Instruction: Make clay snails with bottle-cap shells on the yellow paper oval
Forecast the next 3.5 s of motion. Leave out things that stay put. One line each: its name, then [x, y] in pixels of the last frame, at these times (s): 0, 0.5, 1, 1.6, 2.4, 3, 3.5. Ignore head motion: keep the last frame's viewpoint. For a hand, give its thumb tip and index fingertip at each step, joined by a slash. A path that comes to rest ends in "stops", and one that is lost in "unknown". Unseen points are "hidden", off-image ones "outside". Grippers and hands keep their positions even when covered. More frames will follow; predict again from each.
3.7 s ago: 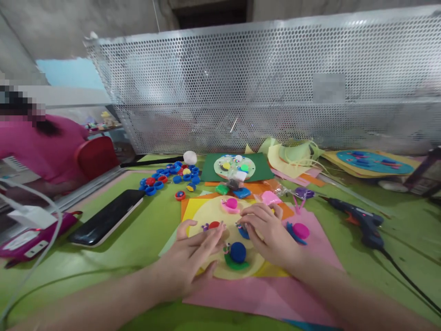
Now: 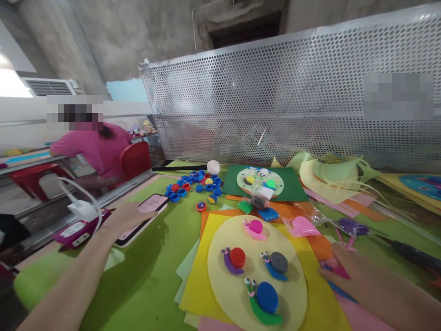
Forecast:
left hand: [161, 208]/[145, 214] [171, 209]/[162, 192] [207, 203]/[206, 190] [218, 207]/[222, 204] [239, 286]/[267, 277] [240, 290]/[268, 279] [239, 279]/[265, 280]
right hand: [322, 265]/[336, 270] [321, 262]/[338, 270] [323, 260]/[331, 265] [321, 250]/[328, 259] [297, 254]/[295, 255] [299, 253]/[299, 257] [308, 239]/[305, 243]

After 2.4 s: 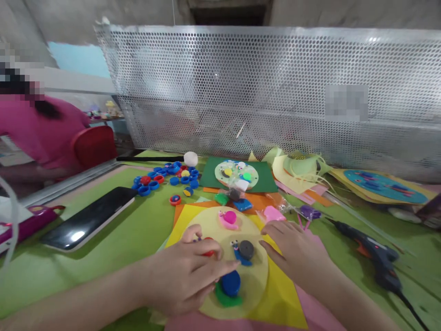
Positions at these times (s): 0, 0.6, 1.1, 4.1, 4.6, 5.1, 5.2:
black clay in a clear plastic bag: [235, 194] [235, 194] [235, 194] [235, 194] [232, 194] [242, 187] [239, 185]
left hand: [210, 277]/[237, 265] [210, 281]/[238, 267] [210, 271]/[235, 268] [196, 206]/[197, 197] [177, 202]/[182, 202] unknown
right hand: [265, 240]/[264, 241] [267, 239]/[267, 243] [275, 226]/[272, 230] unknown

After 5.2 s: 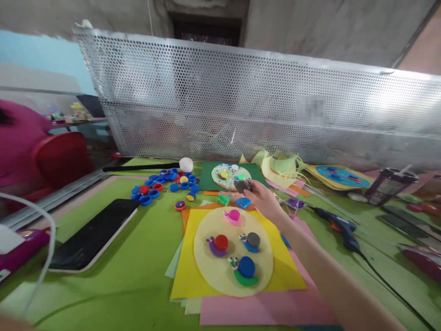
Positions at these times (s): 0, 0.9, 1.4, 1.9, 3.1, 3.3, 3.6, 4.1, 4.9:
black clay in a clear plastic bag: [241, 186] [247, 231] [241, 231] [247, 227] [254, 236] [253, 239] [252, 242] [253, 238] [259, 226]
left hand: [209, 194]/[211, 183] [241, 237]/[235, 252] [244, 242]/[235, 261] [239, 239]/[233, 252] [234, 234]/[213, 191] [235, 236]/[207, 192] [235, 233]/[195, 196] [229, 231]/[210, 193] [225, 209]/[210, 198]
right hand: [243, 188]/[242, 184] [250, 250]/[264, 248] [245, 250]/[249, 260] [259, 226]/[265, 245] [254, 246]/[244, 228] [256, 249]/[242, 231] [257, 253]/[243, 231] [260, 245]/[246, 230] [260, 228]/[253, 215]

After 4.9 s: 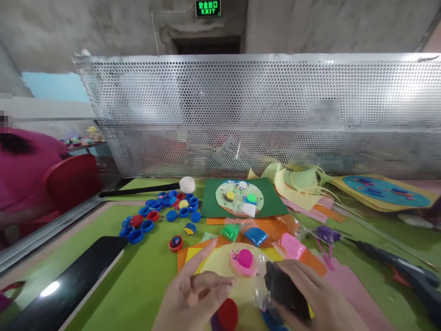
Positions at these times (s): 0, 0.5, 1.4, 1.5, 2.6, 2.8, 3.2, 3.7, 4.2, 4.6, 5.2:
black clay in a clear plastic bag: [284, 291] [294, 269] [297, 263] [296, 265] [294, 267] [293, 266] [293, 262] [289, 258] [294, 260] [297, 263] [305, 268]
left hand: [229, 276]/[211, 238] [230, 286]/[213, 240] [221, 273]/[220, 245] [222, 273]/[221, 245] [241, 309]/[239, 276] [242, 315]/[248, 312] [241, 308]/[249, 309] [236, 306]/[228, 313] [236, 305]/[237, 312] [235, 301]/[236, 302] [237, 303]/[239, 302]
right hand: [286, 291]/[272, 269] [292, 272]/[280, 249] [295, 268]/[288, 247] [294, 269]/[287, 249] [290, 272]/[284, 255] [290, 273]/[283, 252] [290, 270]/[285, 251] [282, 267]/[285, 247] [286, 270]/[286, 245] [284, 269]/[278, 250] [295, 253]/[287, 263]

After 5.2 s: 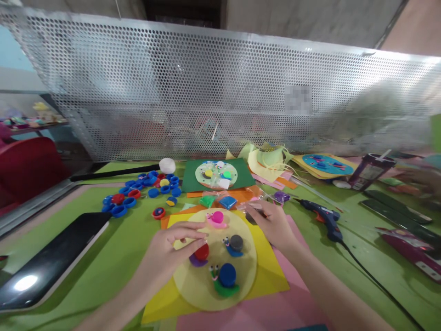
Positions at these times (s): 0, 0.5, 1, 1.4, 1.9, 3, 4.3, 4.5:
left hand: [204, 239]/[206, 240] [205, 238]/[206, 241] [205, 240]/[207, 243] [206, 239]/[206, 242] [204, 240]/[206, 242] [206, 244]/[205, 246] [199, 240]/[195, 256] [202, 241]/[202, 249]
right hand: [248, 206]/[243, 214] [244, 212]/[243, 212] [245, 212]/[243, 216] [255, 200]/[250, 211] [259, 197]/[249, 204] [247, 205]/[246, 212] [253, 207]/[255, 194] [257, 205]/[260, 192]

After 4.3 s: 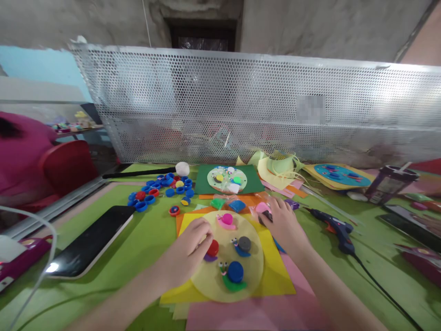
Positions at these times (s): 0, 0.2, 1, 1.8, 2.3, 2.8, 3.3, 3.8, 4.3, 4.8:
left hand: [212, 234]/[208, 248] [215, 236]/[214, 244] [215, 236]/[217, 239] [214, 236]/[215, 241] [214, 234]/[217, 239] [213, 235]/[216, 240] [223, 243]/[230, 250] [227, 265]/[245, 256] [227, 264]/[244, 256] [228, 263]/[241, 261]
right hand: [262, 211]/[264, 199] [266, 210]/[269, 197] [266, 205]/[268, 202] [266, 205]/[271, 198] [264, 207]/[267, 200] [254, 217]/[255, 207] [228, 257]/[230, 221] [235, 252]/[231, 222] [238, 253]/[231, 222] [241, 255]/[230, 224]

